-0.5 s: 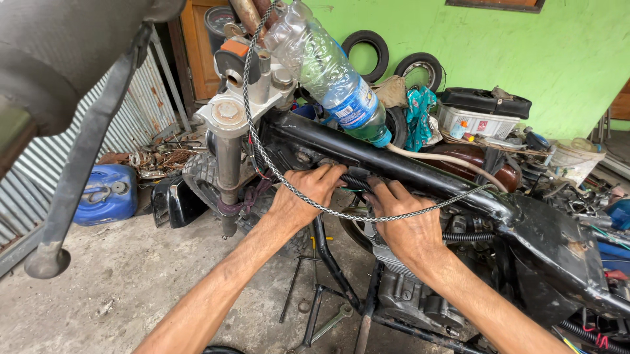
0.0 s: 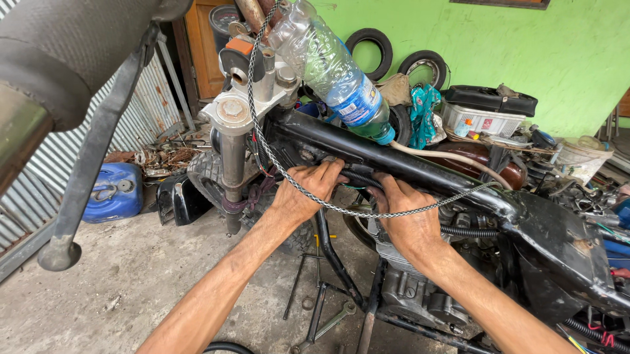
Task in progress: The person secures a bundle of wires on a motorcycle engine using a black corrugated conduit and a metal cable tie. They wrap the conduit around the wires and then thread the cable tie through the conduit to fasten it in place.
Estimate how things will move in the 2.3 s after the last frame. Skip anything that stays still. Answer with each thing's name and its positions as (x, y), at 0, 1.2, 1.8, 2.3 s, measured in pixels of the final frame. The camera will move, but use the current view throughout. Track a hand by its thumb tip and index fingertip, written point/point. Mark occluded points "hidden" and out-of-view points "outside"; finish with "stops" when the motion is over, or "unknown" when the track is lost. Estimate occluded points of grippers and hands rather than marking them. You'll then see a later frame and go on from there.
black corrugated conduit with wire bundle: (359, 177) (354, 178) (341, 173) (345, 177)
left hand: (343, 174)/(344, 163) (340, 183)/(343, 194) (319, 167)/(325, 176) (324, 164)/(329, 176)
right hand: (372, 190)/(376, 179) (392, 208)/(397, 193) (360, 191)/(366, 177) (365, 192)/(373, 185)

